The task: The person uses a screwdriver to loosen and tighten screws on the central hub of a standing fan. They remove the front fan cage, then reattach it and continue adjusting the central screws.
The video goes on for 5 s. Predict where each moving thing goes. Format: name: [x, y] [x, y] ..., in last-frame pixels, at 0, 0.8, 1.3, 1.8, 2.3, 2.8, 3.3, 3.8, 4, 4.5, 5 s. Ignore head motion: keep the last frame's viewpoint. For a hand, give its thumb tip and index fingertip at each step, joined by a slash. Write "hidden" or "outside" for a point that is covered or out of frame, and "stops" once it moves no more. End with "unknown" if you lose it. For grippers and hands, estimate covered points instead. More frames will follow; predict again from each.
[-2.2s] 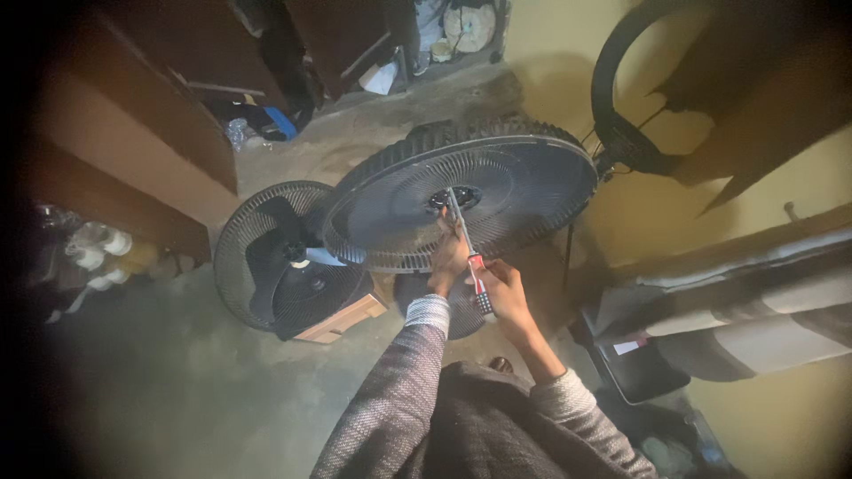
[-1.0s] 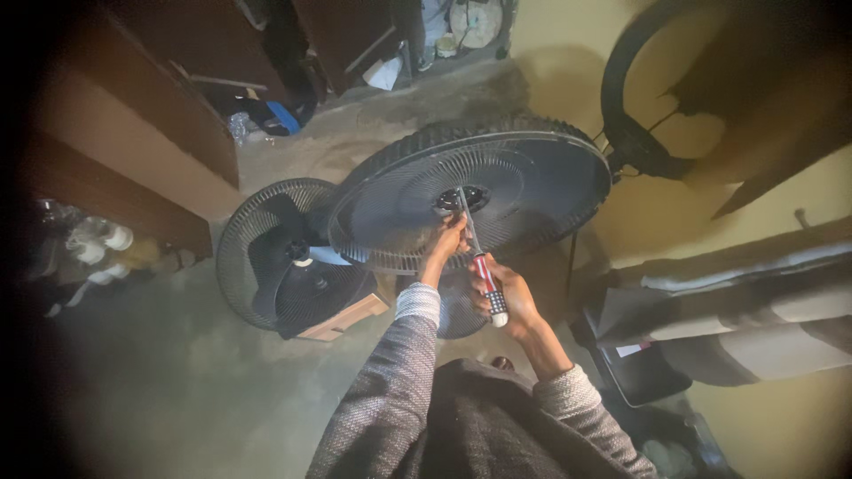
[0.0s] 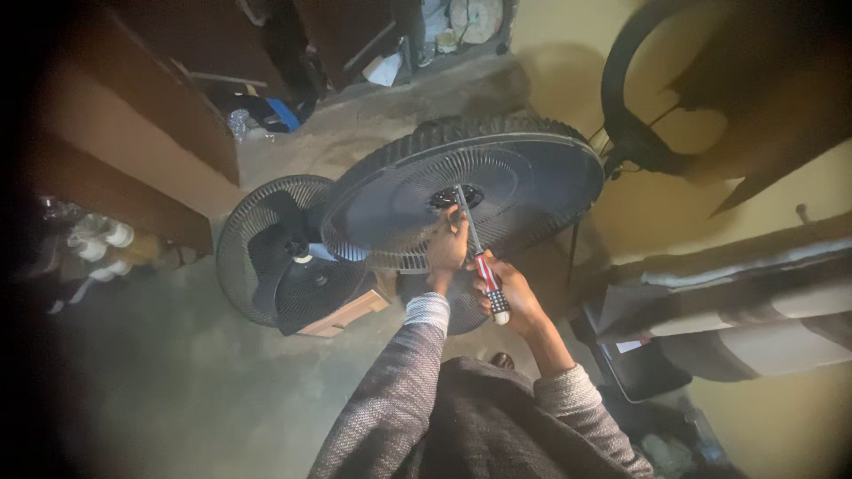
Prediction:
screwdriver with flag-patterned handle: [481, 258] [484, 259] [485, 258] [484, 255] [485, 256] [484, 257] [485, 256] [529, 242] [523, 214] [517, 202] [515, 203]
left hand: [463, 218]/[456, 208] [466, 212]/[466, 213] [465, 213]/[465, 215] [466, 214]/[464, 207] [468, 217]/[460, 207] [465, 217]/[459, 208] [466, 217]/[461, 207] [467, 213]/[460, 208] [473, 213]/[472, 216] stops
right hand: [491, 254]/[471, 269] [492, 259]/[474, 271] [490, 259]/[473, 269] [495, 263]/[474, 267] [485, 265]/[483, 263] [493, 261]/[481, 271] [490, 258]/[480, 267] [508, 251]/[517, 256] [497, 211]/[505, 215] [499, 196]/[510, 204] [494, 195]/[507, 208]

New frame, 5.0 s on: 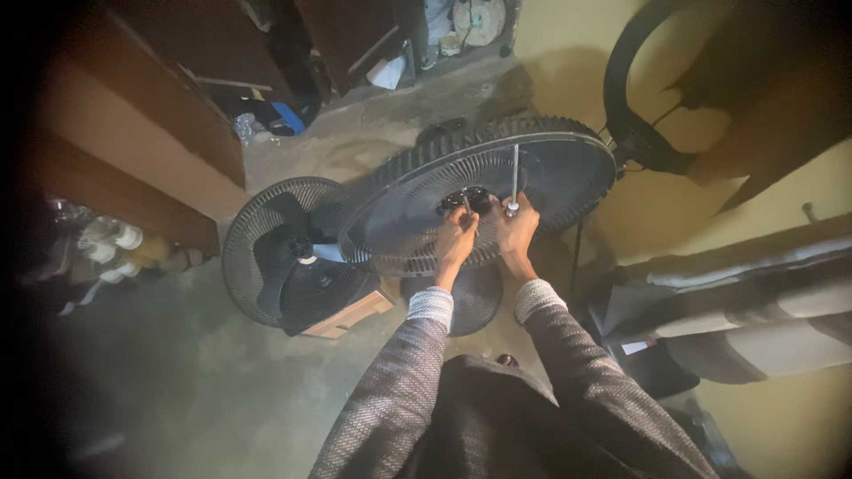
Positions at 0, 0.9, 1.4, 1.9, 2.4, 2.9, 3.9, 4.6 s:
screwdriver with flag-patterned handle: [514, 205] [506, 212] [487, 226] [485, 228] [493, 226] [494, 225] [493, 225] [490, 234]
left hand: [477, 215]/[470, 216] [475, 217]/[463, 212] [452, 224]/[446, 216] [452, 239]/[445, 219] [456, 244]/[456, 208] [458, 240]/[462, 205] [472, 252]/[458, 210] [459, 244]/[455, 227]
right hand: [492, 197]/[505, 210] [484, 204]/[496, 214] [467, 219]/[471, 225] [467, 223]/[465, 230] [474, 220]/[472, 232] [476, 219]/[475, 232] [472, 221]/[473, 211] [471, 224]/[468, 228]

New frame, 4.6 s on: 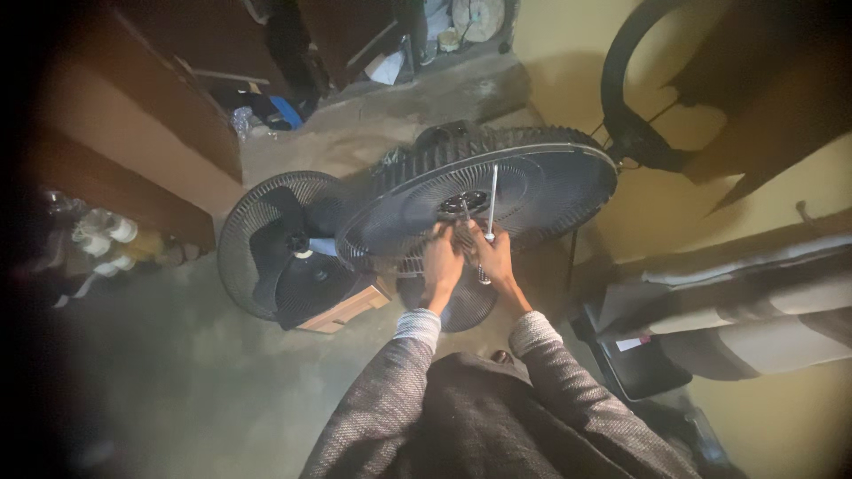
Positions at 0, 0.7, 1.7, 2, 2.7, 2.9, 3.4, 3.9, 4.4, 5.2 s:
screwdriver with flag-patterned handle: [490, 233] [436, 274] [355, 269] [341, 254] [336, 264] [338, 264] [349, 266] [312, 280] [322, 274] [338, 263]
dark three-blade fan propeller: [298, 242] [298, 242] [298, 242] [311, 240] [314, 255] [313, 252] [284, 235] [267, 235] [267, 239] [278, 242]
standing fan head with black rear cage: [466, 205] [442, 291] stops
left hand: [458, 242]/[454, 226] [420, 296]/[412, 294] [323, 276]/[322, 269] [316, 261]/[307, 248] [331, 265]/[326, 271] [328, 267]/[321, 281] [298, 251]/[290, 245] [287, 250]/[279, 238] [279, 251]/[268, 241] [290, 261]/[282, 264]
right hand: [471, 223]/[468, 227] [421, 282]/[419, 285] [344, 269]/[354, 275] [333, 258]/[340, 260] [334, 269]/[335, 256] [338, 266]/[344, 263] [341, 262]/[336, 261] [320, 258]/[319, 259] [330, 255]/[324, 257] [326, 262]/[323, 261]

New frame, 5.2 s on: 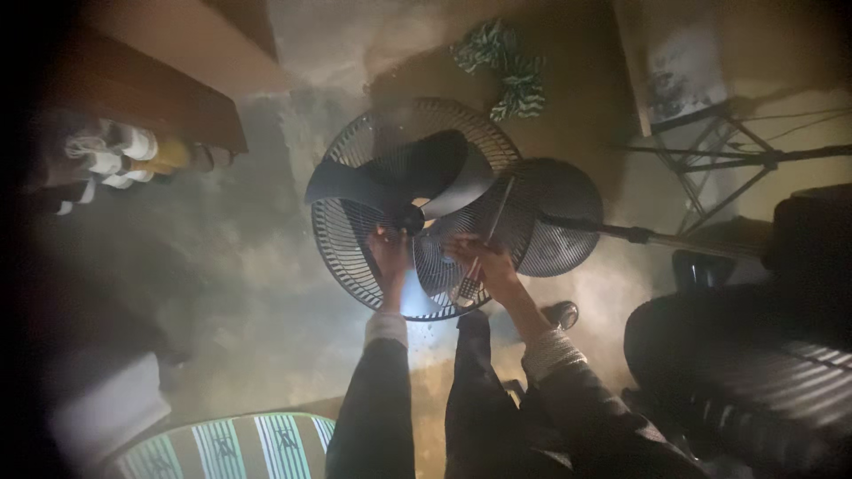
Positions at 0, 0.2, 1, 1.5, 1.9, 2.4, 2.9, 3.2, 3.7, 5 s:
screwdriver with flag-patterned handle: [486, 246] [479, 246] [454, 221] [450, 225] [472, 258] [595, 411] outside outside outside [674, 319]
small silver screw: hidden hidden hidden hidden hidden [488, 288] [744, 455] [817, 478] [819, 461] [609, 193]
left hand: [398, 224]/[382, 224] [442, 247]/[442, 240] [418, 255]/[414, 255] [409, 260]/[407, 256] [429, 267]/[432, 251] [493, 310]/[491, 280] [746, 456]/[743, 437] [815, 478]/[820, 465] [822, 456]/[829, 447] [610, 195]/[607, 192]
right hand: [469, 245]/[461, 241] [458, 248]/[453, 247] [435, 226]/[433, 226] [435, 226]/[435, 234] [466, 266]/[452, 258] [599, 439]/[569, 386] outside/[812, 467] outside outside [672, 331]/[666, 312]

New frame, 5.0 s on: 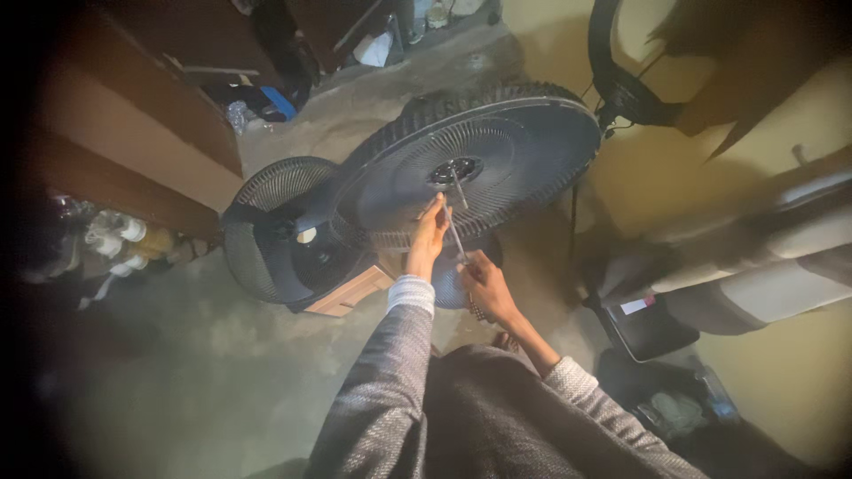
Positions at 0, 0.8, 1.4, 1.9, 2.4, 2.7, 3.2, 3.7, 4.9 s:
screwdriver with flag-patterned handle: [463, 259] [466, 249] [469, 238] [472, 231] [470, 230] [473, 229] [470, 231] stops
left hand: [439, 196]/[442, 197] [446, 194]/[438, 200] [454, 200]/[460, 200] [455, 183]/[454, 192] [466, 208]/[469, 203] [461, 203]/[468, 202] [462, 203]/[468, 200] [463, 202]/[462, 201] [461, 202]/[459, 200]
right hand: [459, 267]/[461, 257] [462, 253]/[464, 253] [469, 241]/[468, 244] [470, 233]/[477, 232] [472, 239]/[473, 244] [483, 234]/[475, 244] [476, 244]/[473, 242] [464, 239]/[468, 242] [465, 238]/[468, 250]

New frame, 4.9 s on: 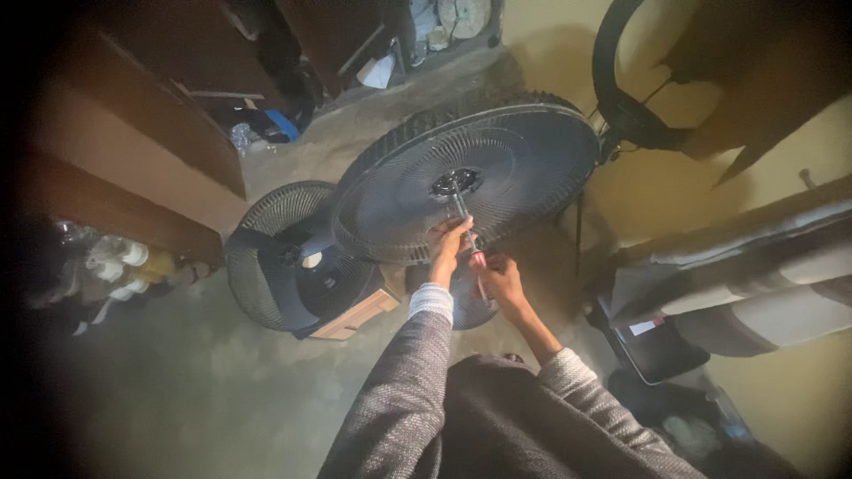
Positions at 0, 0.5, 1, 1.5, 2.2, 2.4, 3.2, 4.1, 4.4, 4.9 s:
screwdriver with flag-patterned handle: [475, 251] [478, 250] [475, 252] [475, 252] [471, 253] [475, 254] [478, 255] [474, 264] [464, 300] [386, 291]
left hand: [469, 221]/[467, 219] [467, 223]/[474, 220] [467, 222]/[473, 220] [467, 221]/[471, 219] [464, 220]/[471, 216] [466, 224]/[469, 222] [469, 204]/[474, 216] [464, 216]/[469, 228] [445, 212]/[451, 221] [322, 276]/[325, 275]
right hand: [475, 258]/[478, 269] [488, 257]/[475, 264] [480, 260]/[479, 265] [479, 264]/[485, 262] [478, 260]/[476, 265] [475, 264]/[480, 276] [474, 261]/[482, 264] [483, 258]/[470, 276] [465, 306]/[463, 316] [376, 307]/[385, 309]

